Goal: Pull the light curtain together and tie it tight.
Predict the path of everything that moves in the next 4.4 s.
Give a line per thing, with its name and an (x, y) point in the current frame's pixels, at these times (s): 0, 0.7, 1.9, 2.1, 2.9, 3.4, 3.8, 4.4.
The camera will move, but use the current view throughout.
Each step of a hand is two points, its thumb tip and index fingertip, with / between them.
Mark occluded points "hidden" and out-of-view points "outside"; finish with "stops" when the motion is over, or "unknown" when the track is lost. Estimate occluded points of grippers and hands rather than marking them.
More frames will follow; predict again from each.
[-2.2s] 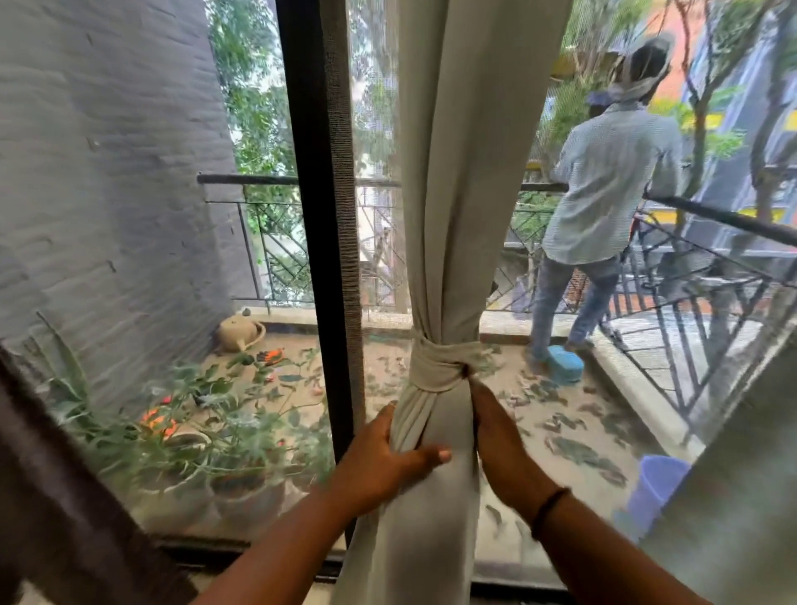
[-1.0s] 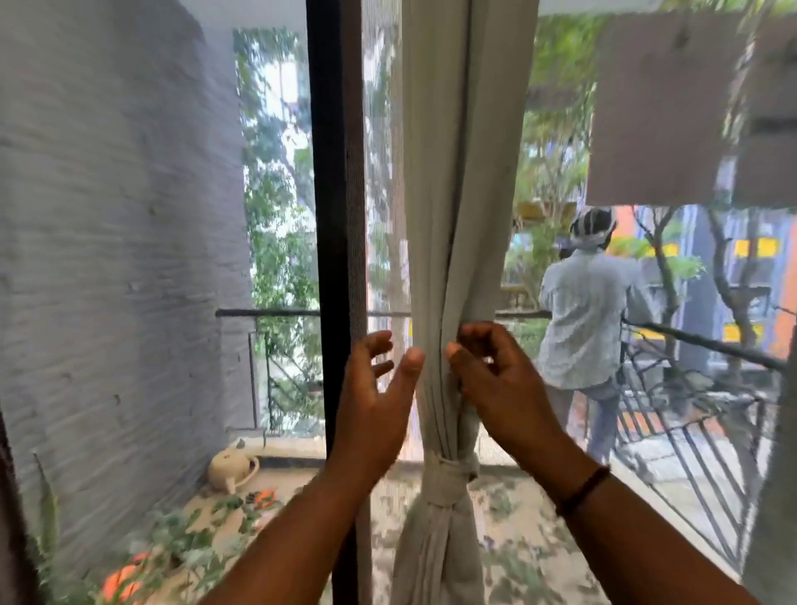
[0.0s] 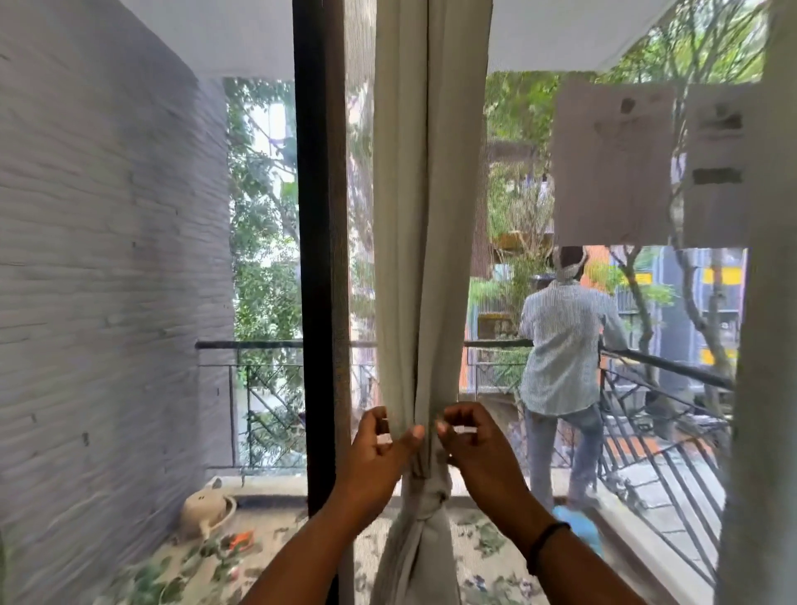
light grey-green curtain with tie strap: (421, 362) (420, 462) (416, 455) (407, 450) (413, 529) (366, 590) outside outside
left hand: (420, 429)/(405, 415) (442, 603)/(443, 565) (443, 526)/(397, 458) (433, 522)/(412, 474) outside outside outside outside
right hand: (432, 426)/(439, 419) (409, 531)/(395, 529) (435, 466)/(425, 467) (425, 458)/(424, 460) (444, 599)/(426, 587) outside outside outside

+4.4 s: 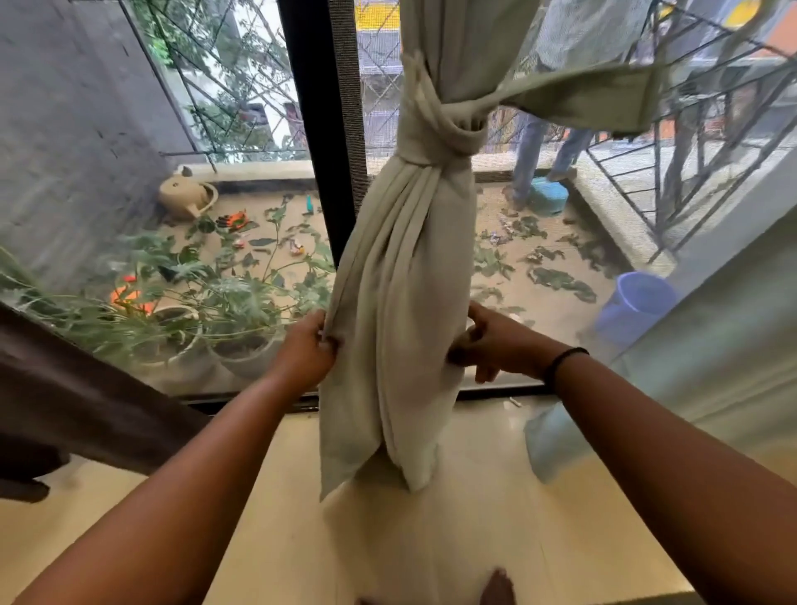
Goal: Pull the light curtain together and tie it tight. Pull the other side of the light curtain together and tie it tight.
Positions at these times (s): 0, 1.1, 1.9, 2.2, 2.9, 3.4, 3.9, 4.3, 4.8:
light grey-green curtain with tie strap: (417, 212) (588, 231) (605, 194) stops
left hand: (341, 333)/(340, 319) (408, 353)/(386, 334) (686, 440)/(623, 406) outside/(783, 354) outside unknown
right hand: (451, 355)/(441, 303) (510, 320)/(502, 292) (701, 419)/(692, 359) outside outside unknown

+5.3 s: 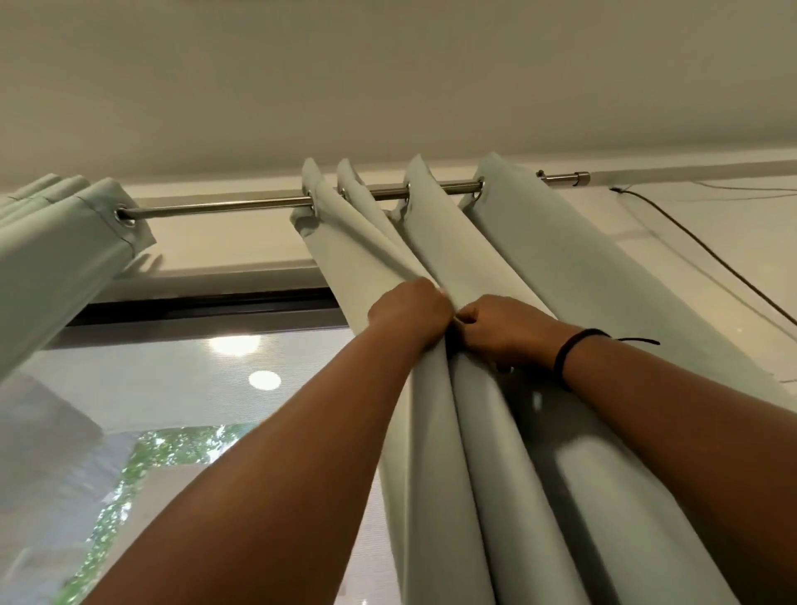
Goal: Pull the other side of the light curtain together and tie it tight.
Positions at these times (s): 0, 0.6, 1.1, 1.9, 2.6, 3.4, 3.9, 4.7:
light grey-green curtain with tie strap: (479, 387) (392, 362) (304, 368) (439, 366) (550, 365) (335, 384) (383, 398) outside
left hand: (430, 295)/(430, 303) (323, 292)/(287, 280) (190, 273)/(224, 287) (371, 322)/(342, 316) (515, 272)/(520, 270) (283, 297)/(291, 298) (369, 308)/(374, 336) outside/(370, 593)
right hand: (452, 330)/(465, 349) (415, 308)/(417, 309) (231, 288)/(248, 288) (515, 315)/(540, 283) (538, 318)/(546, 333) (292, 312)/(296, 319) (356, 321)/(355, 331) outside/(439, 545)

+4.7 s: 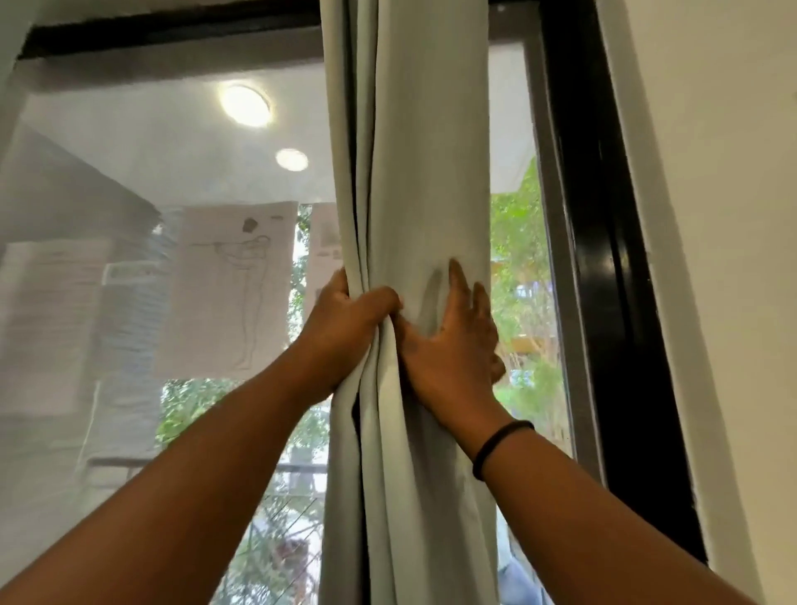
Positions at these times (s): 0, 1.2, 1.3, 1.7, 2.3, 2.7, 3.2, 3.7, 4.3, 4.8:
light grey-green curtain with tie strap: (411, 312) outside outside outside outside outside outside outside outside outside
left hand: (393, 296)/(385, 282) outside outside outside outside outside/(328, 595) outside outside outside outside
right hand: (388, 301)/(453, 251) outside outside outside outside outside outside outside outside outside

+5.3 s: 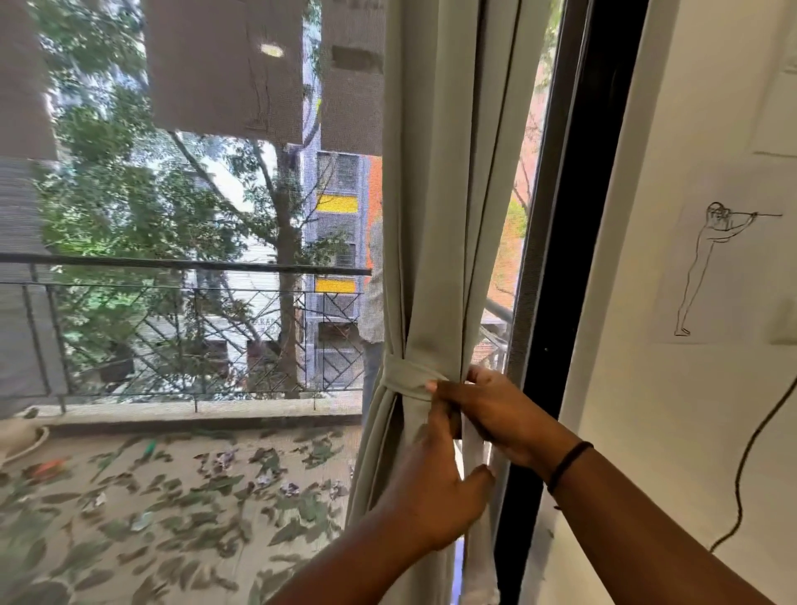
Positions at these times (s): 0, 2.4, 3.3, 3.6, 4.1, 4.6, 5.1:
light grey-green curtain with tie strap: (431, 343) (430, 354) (404, 329) (417, 337) (402, 333) (446, 374) (498, 380)
left hand: (492, 464)/(465, 388) (461, 423)/(473, 410) (367, 347)/(343, 321) (325, 346)/(341, 352) (393, 411)/(378, 346) (461, 520)/(473, 443) (508, 461)/(527, 431)
right hand: (425, 385)/(428, 386) (424, 359)/(412, 343) (388, 343)/(394, 333) (408, 344)/(409, 343) (384, 346)/(413, 346) (436, 461)/(451, 427) (549, 510)/(523, 505)

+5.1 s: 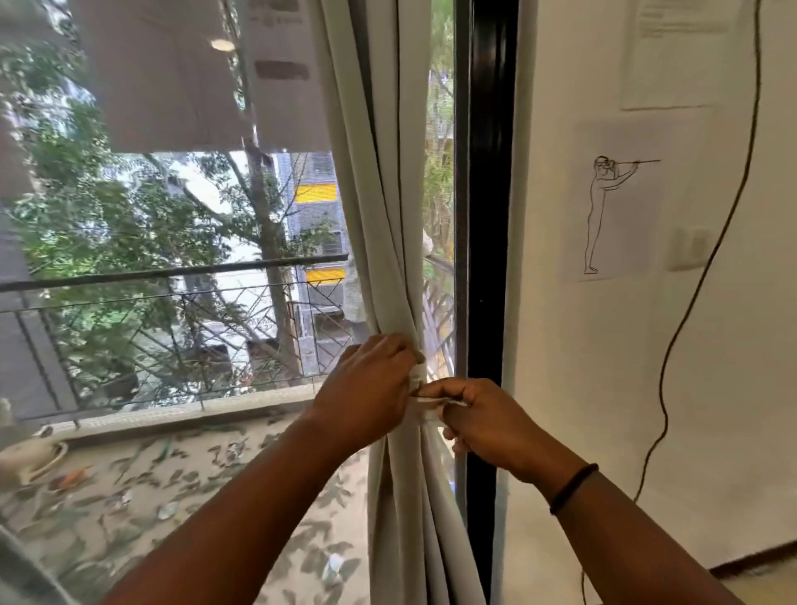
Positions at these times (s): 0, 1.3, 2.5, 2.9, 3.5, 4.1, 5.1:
light grey-green curtain with tie strap: (395, 318) (354, 323) (396, 324) (369, 312) (313, 310) (301, 316) (315, 313)
left hand: (406, 374)/(424, 353) (379, 378)/(367, 367) (417, 352)/(417, 369) (414, 368)/(391, 367) (371, 391)/(347, 369) (395, 407)/(339, 382) (401, 403)/(375, 373)
right hand: (437, 404)/(410, 398) (408, 351)/(400, 349) (425, 390)/(421, 382) (413, 388)/(406, 380) (364, 382)/(352, 379) (370, 404)/(373, 397) (357, 412)/(349, 389)

